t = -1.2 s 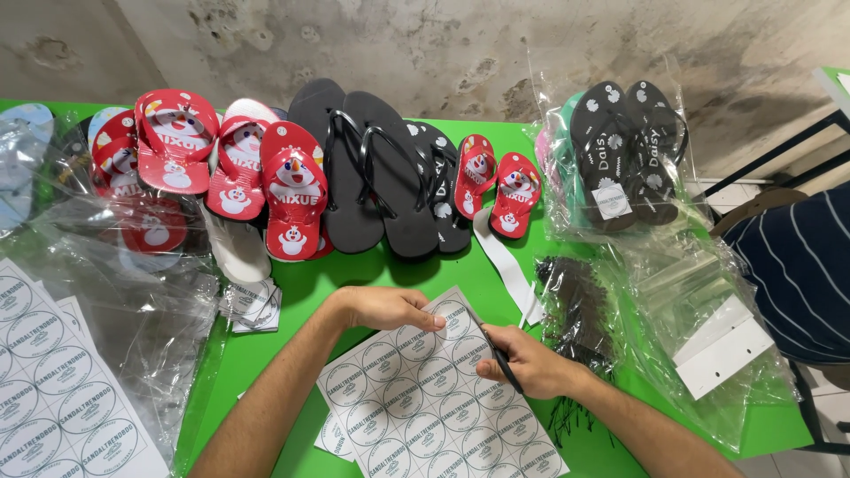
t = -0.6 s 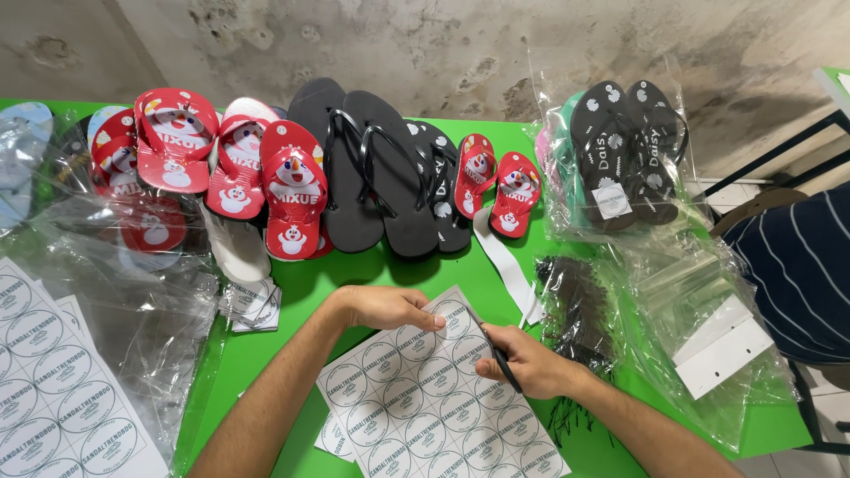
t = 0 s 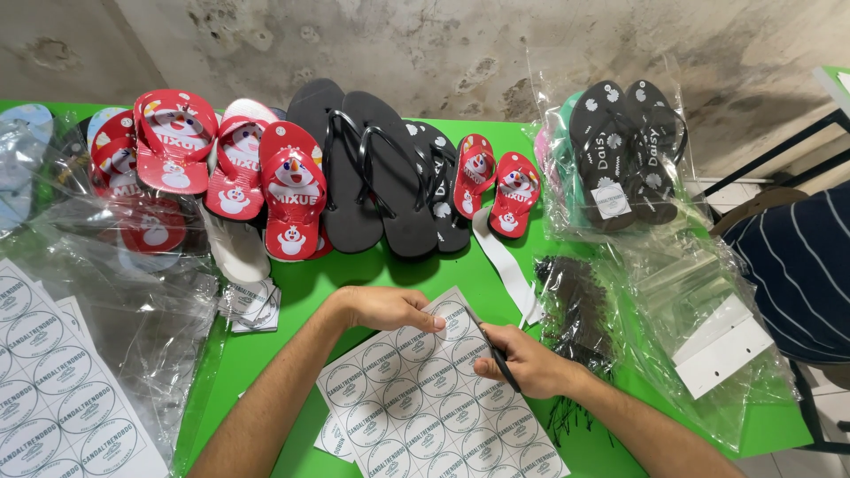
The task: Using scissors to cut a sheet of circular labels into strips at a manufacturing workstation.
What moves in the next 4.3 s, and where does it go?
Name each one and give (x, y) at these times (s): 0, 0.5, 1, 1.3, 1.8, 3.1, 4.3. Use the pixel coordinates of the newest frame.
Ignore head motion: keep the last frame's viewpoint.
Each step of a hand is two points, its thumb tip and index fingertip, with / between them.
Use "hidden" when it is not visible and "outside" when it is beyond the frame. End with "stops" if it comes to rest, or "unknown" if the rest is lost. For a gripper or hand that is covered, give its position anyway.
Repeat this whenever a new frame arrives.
left hand: (445, 326)/(428, 347) (446, 328)/(413, 334) (446, 330)/(410, 326) (445, 330)/(409, 322) (446, 330)/(412, 328) (448, 334)/(412, 333) (449, 336)/(429, 355)
right hand: (475, 368)/(462, 361) (474, 367)/(463, 362) (474, 368)/(456, 358) (473, 367)/(452, 356) (471, 366)/(457, 356) (474, 366)/(447, 348) (471, 367)/(448, 352)

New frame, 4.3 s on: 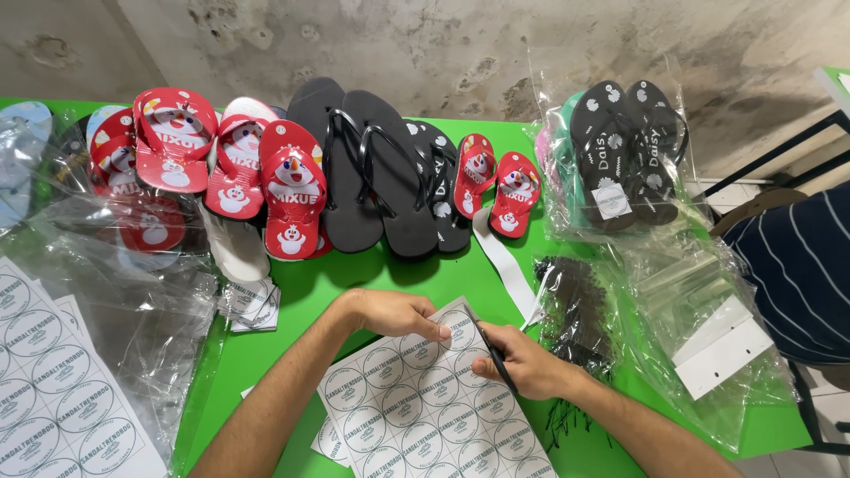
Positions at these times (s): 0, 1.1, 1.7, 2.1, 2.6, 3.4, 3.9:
sheet of circular labels: (434, 409) (434, 409) (433, 410) (433, 410) (434, 411) (434, 411) (447, 390)
black-handled scissors: (495, 356) (495, 356) (493, 356) (493, 356) (494, 357) (501, 342) (542, 319)
left hand: (449, 336)/(429, 354) (451, 337)/(432, 358) (451, 338)/(437, 360) (452, 338)/(437, 360) (454, 341)/(437, 364) (456, 342)/(416, 328) (425, 289)/(438, 295)
right hand: (471, 367)/(448, 352) (471, 365)/(450, 354) (469, 365)/(452, 356) (470, 364)/(457, 358) (470, 366)/(460, 362) (474, 349)/(474, 342) (507, 310)/(515, 311)

